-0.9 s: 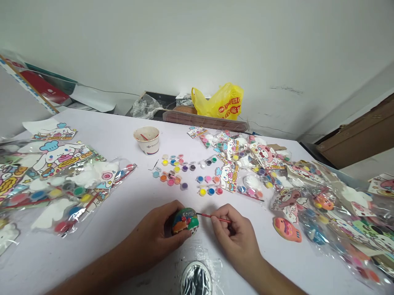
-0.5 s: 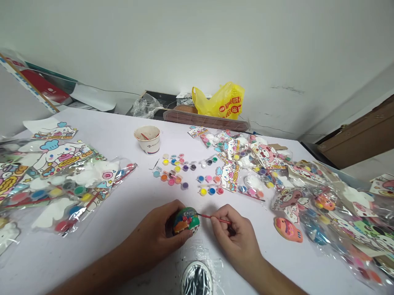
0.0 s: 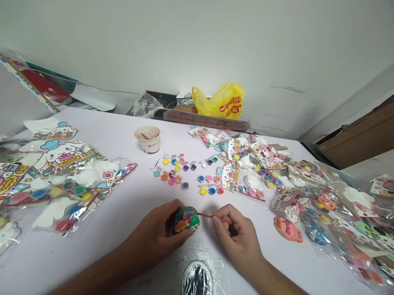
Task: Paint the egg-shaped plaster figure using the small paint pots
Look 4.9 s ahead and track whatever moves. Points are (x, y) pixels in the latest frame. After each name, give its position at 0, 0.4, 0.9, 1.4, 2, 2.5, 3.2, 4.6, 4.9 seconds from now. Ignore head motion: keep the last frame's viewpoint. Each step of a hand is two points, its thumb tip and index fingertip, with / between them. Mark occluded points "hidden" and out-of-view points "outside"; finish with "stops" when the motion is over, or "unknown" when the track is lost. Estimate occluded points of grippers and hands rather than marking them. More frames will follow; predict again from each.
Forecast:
thin red paintbrush: (214, 217) (214, 218) (213, 218) (213, 218) (213, 218) (213, 218) (213, 219) (224, 213) (224, 214)
left hand: (192, 229)/(185, 229) (192, 229)/(185, 227) (192, 228)/(186, 228) (193, 229)/(186, 228) (193, 229)/(186, 229) (192, 230)/(186, 229) (192, 231)/(186, 230) (189, 238)/(183, 230) (187, 238)/(184, 231)
right hand: (213, 218)/(214, 228) (212, 218)/(213, 228) (211, 218)/(214, 228) (211, 218)/(214, 229) (211, 217)/(214, 228) (211, 218)/(215, 230) (212, 216)/(218, 230) (228, 207)/(231, 222) (229, 207)/(232, 223)

